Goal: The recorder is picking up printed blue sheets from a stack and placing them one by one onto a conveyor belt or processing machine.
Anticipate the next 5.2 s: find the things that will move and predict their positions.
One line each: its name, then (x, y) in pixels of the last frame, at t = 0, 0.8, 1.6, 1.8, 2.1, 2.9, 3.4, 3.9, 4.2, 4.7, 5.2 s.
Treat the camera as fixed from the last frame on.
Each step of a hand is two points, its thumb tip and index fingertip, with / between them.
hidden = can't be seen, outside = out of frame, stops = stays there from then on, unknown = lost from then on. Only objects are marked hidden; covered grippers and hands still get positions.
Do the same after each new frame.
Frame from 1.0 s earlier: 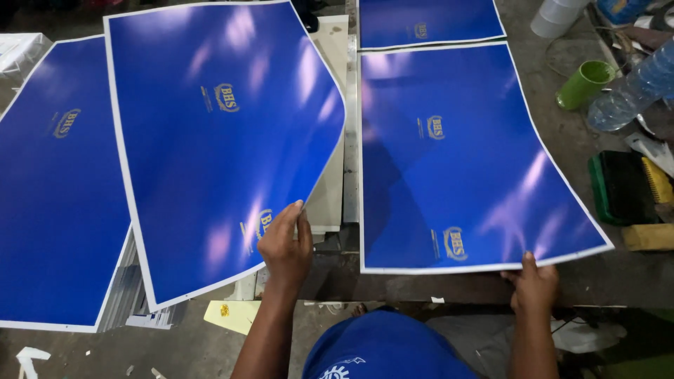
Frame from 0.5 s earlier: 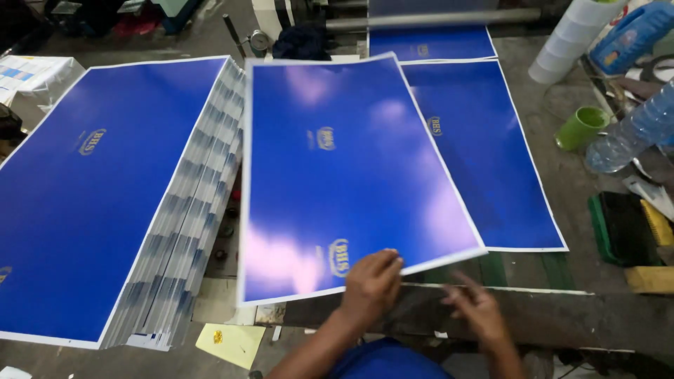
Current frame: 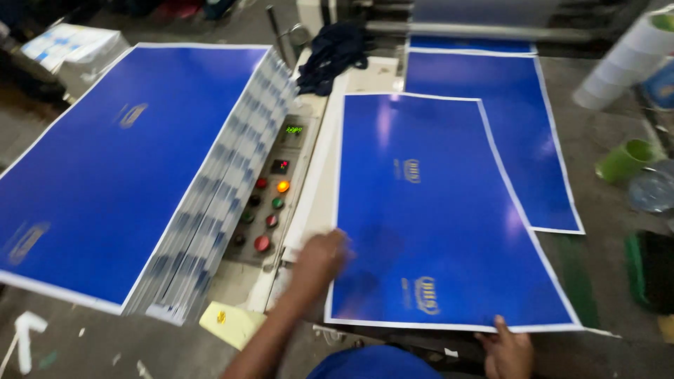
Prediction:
blue printed sheet with gold logos: (432, 205) (478, 222) (485, 209) (481, 201) (476, 181) (461, 76) stops
blue printed sheet with gold logos: (132, 153) (120, 138) (283, 163) (277, 167) (266, 178) (351, 213) (432, 212) (469, 217) (494, 220) (478, 200) (479, 93)
blue printed sheet with gold logos: hidden (128, 156) (128, 156) (128, 156) (128, 156) (128, 156) (128, 156) (127, 147) (147, 132) (234, 166) (226, 168)
left hand: (340, 256)/(340, 248) (60, 230)/(49, 243) (348, 236)/(346, 232) (345, 238)/(345, 233) (346, 242)/(348, 233) (437, 262)/(435, 240) (176, 239)/(170, 240) (98, 264)/(93, 277) (117, 223)/(109, 236) (309, 223)/(305, 223) (321, 240)/(319, 230)
right hand: (496, 317)/(504, 303) (564, 350)/(577, 333) (563, 352)/(568, 341) (550, 332)/(555, 322) (538, 291)/(538, 287) (431, 305)/(427, 295) (520, 309)/(526, 294) (564, 337)/(568, 324) (580, 362)/(579, 357) (537, 335)/(542, 326) (502, 284)/(495, 281)

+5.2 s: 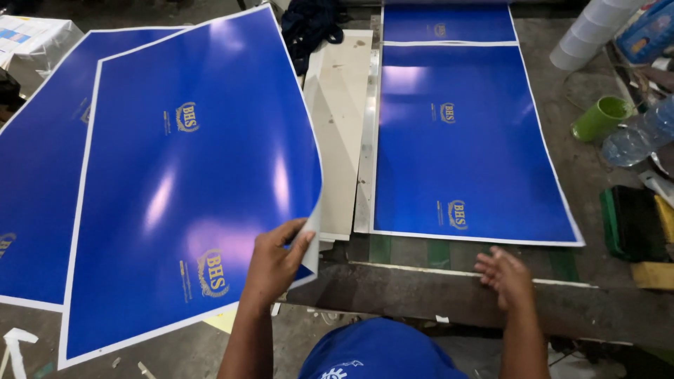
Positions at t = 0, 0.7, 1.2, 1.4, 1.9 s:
blue printed sheet with gold logos: (195, 174) (325, 199) (412, 195) (453, 196) (486, 203)
blue printed sheet with gold logos: (44, 168) (44, 168) (44, 168) (44, 168) (130, 142)
left hand: (313, 232)/(310, 222) (410, 256)/(402, 234) (167, 233)/(149, 228) (120, 258)/(86, 256) (59, 255)/(49, 275)
right hand: (499, 253)/(491, 250) (414, 273)/(412, 269) (493, 281)/(498, 279) (536, 294)/(544, 287) (564, 316)/(570, 310)

